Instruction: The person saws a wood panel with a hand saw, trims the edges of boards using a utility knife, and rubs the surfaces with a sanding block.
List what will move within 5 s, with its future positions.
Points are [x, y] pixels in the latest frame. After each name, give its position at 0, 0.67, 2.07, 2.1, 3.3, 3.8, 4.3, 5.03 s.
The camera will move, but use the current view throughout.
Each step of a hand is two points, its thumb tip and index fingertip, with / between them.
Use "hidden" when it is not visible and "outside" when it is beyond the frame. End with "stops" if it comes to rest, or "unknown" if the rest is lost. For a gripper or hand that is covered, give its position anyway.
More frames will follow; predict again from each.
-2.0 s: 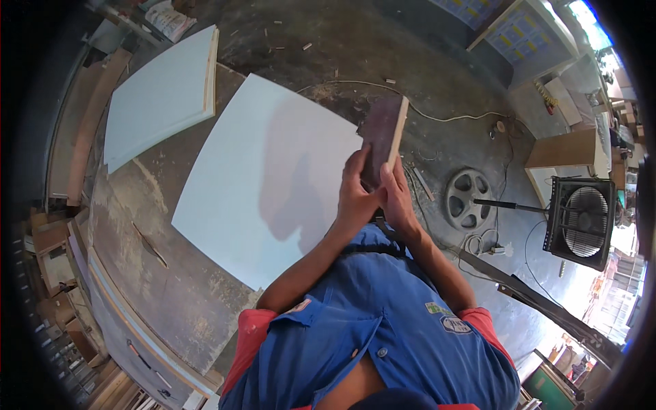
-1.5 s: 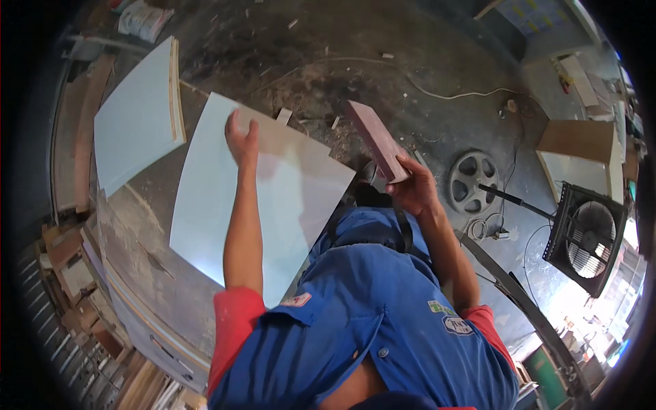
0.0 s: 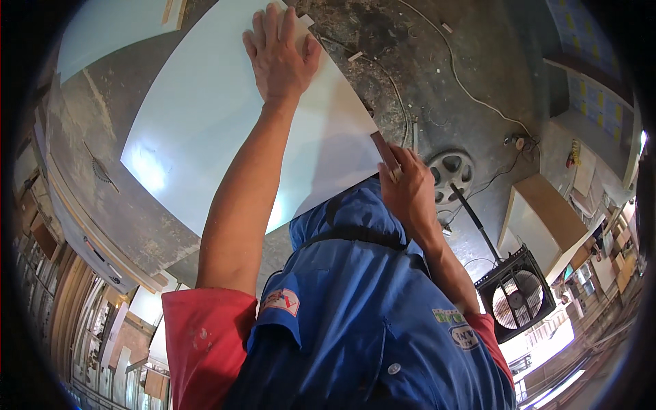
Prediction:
wooden sanding block: [385, 154] [383, 152] [434, 188] [434, 189] [412, 159] [404, 169] [191, 128] hidden
white wood panel with notched corners: [238, 123] [236, 118] [268, 137] [268, 138] [278, 127] [244, 130] [243, 144] [243, 144]
left hand: [307, 36]/[285, 6] [308, 39]/[287, 6] [345, 134]/[361, 117] [345, 133]/[361, 118] [314, 93]/[301, 54] [330, 88]/[316, 51] [188, 163]/[179, 154] [335, 164]/[338, 160]
right hand: [383, 160]/[385, 140] [380, 158]/[382, 141] [462, 216]/[440, 188] [463, 217]/[442, 189] [429, 179]/[424, 161] [449, 186]/[410, 164] [346, 229]/[353, 206] [311, 258]/[308, 254]

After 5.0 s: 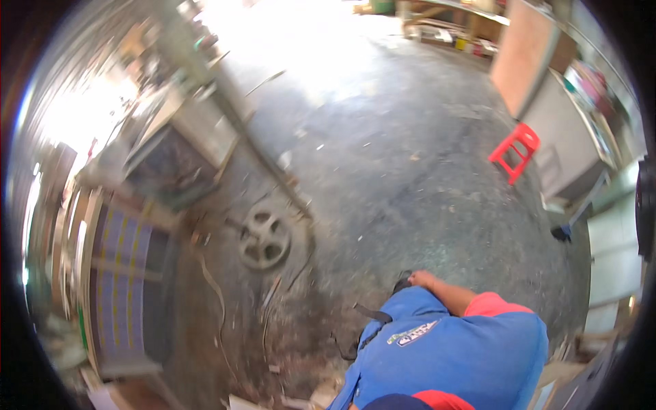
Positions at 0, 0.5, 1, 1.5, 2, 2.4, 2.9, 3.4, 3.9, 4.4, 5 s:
red utility knife: hidden hidden [600, 146] [600, 146] [600, 146] [597, 165] [581, 143] [566, 183] [495, 235] [358, 364] [252, 366]
left hand: [287, 374]/[286, 372] [333, 266]/[334, 268] [371, 96]/[370, 96] [412, 143]/[413, 141] [496, 121]/[497, 122] [516, 165]/[511, 163] [510, 262]/[505, 265] [512, 293]/[505, 296] [489, 307]/[484, 309] [427, 363]/[420, 367] [283, 394]/[263, 403]
right hand: [407, 275]/[411, 274] [455, 203]/[452, 212] [451, 258]/[448, 264] [502, 140]/[503, 144] [575, 136]/[574, 139] [596, 165]/[598, 168] [581, 141]/[578, 141] [552, 188]/[540, 180] [478, 222]/[476, 230] [337, 340]/[346, 337] [253, 348]/[263, 348]

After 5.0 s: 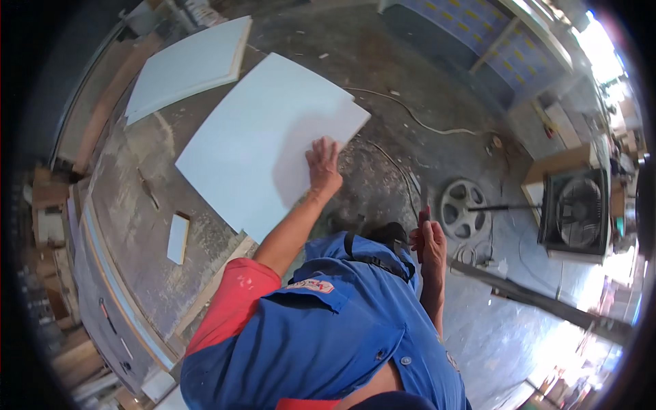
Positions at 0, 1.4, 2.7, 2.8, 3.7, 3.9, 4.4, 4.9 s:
white wood panel with notched corners: [266, 138] [216, 67] [235, 43] [240, 42] [233, 52] [237, 50] [230, 52] [224, 44]
red utility knife: [423, 220] outside outside outside [275, 3] [274, 1] outside outside
left hand: [334, 168]/[335, 139] [243, 6]/outside [249, 7]/[225, 2] [253, 6]/[229, 2] [246, 13]/[224, 6] [249, 11]/[226, 5] [253, 9]/[230, 3] [260, 12]/[235, 9]
right hand: [429, 216]/[420, 222] [289, 14]/[292, 4] [289, 25]/[289, 15] [291, 26]/[291, 17] [290, 28]/[289, 19] [287, 28]/[286, 19] [302, 17]/[306, 13] [302, 20]/[306, 30]

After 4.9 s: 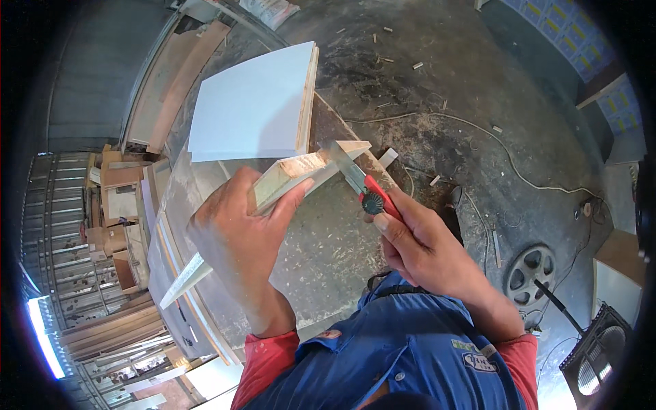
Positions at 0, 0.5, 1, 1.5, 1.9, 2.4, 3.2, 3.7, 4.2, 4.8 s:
white wood panel with notched corners: [269, 195] [278, 201] [290, 201] [295, 207] [305, 214] [335, 267] [290, 207] [277, 210] [286, 197] [209, 250]
red utility knife: [373, 191] [363, 214] [351, 195] [380, 207] [383, 232] [460, 234] [415, 241] [332, 223] [380, 176] [336, 202]
left hand: [305, 181]/[260, 187] [315, 193]/[273, 196] [317, 196]/[271, 195] [317, 200]/[274, 204] [326, 217]/[291, 221] [383, 316]/[391, 276] [294, 180]/[274, 148] [297, 162]/[273, 156] [301, 166]/[281, 149] [308, 161]/[283, 155]
right hand: [379, 217]/[385, 228] [382, 246]/[382, 223] [377, 222]/[381, 211] [384, 225]/[382, 219] [397, 236]/[394, 240] [460, 242]/[456, 233] [429, 225]/[432, 192] [367, 216]/[362, 173] [400, 208]/[395, 156] [373, 201]/[371, 209]

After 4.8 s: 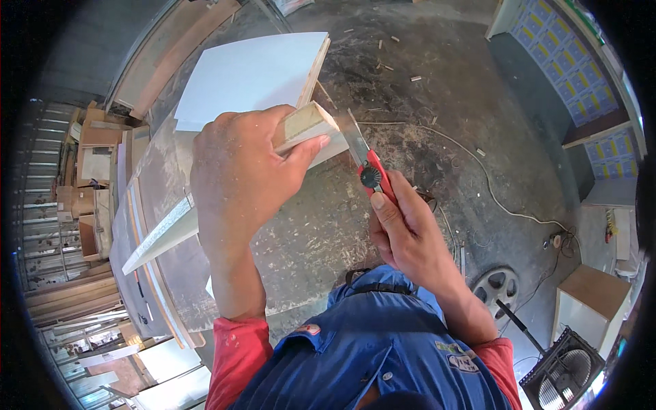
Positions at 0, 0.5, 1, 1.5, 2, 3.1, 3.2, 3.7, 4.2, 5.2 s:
wooden sanding block: [210, 287] [210, 287] [210, 287] [210, 287] [210, 287] [368, 333] [394, 339] [420, 284] stops
white wood panel with notched corners: [190, 217] [222, 230] [320, 256] [316, 242] [319, 253] [319, 253] [319, 253] [322, 236] [322, 237] [325, 241]
red utility knife: [372, 169] [489, 218] [481, 283] [487, 314] [271, 310] [213, 307] stops
left hand: [321, 137]/[295, 127] [340, 178]/[321, 162] [395, 290]/[404, 258] [414, 283]/[410, 256] [290, 288]/[301, 283] [369, 312]/[376, 290] [396, 314]/[407, 301] [410, 205]/[408, 197] [419, 221]/[408, 226] [416, 217]/[404, 223]
right hand: [378, 188]/[371, 196] [502, 186]/[466, 167] [485, 263]/[473, 260] [486, 303]/[482, 301] [323, 309]/[319, 284] [349, 346]/[363, 324] [372, 343]/[392, 319] [424, 297]/[427, 277] [419, 295]/[424, 280] [419, 294]/[424, 281]

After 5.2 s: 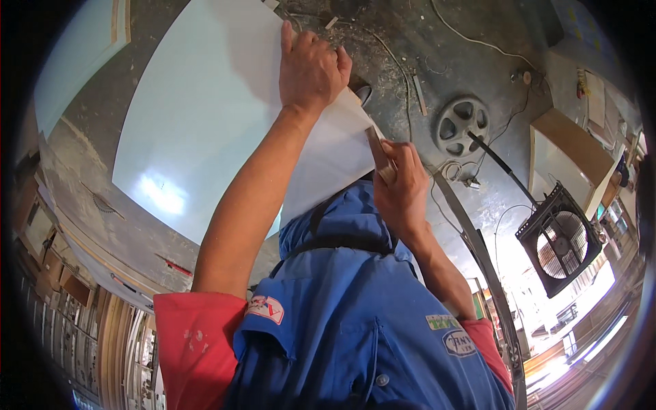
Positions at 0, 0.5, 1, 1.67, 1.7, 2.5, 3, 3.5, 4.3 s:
wooden sanding block: [380, 152] [382, 152] [384, 153] [382, 139] [382, 136] [382, 134] [387, 131] [393, 118] [416, 155]
left hand: [343, 43]/[328, 58] [343, 44]/[325, 54] [340, 44]/[326, 57] [339, 46]/[324, 55] [338, 45]/[323, 56] [328, 47]/[315, 60] [328, 46]/[315, 60] [324, 46]/[311, 56] [336, 32]/[332, 27]
right hand: [382, 156]/[384, 137] [383, 153]/[386, 136] [387, 157]/[388, 141] [376, 153]/[382, 137] [375, 156]/[382, 139] [370, 166]/[376, 146] [372, 161]/[377, 136] [385, 133]/[390, 117] [402, 153]/[418, 121]

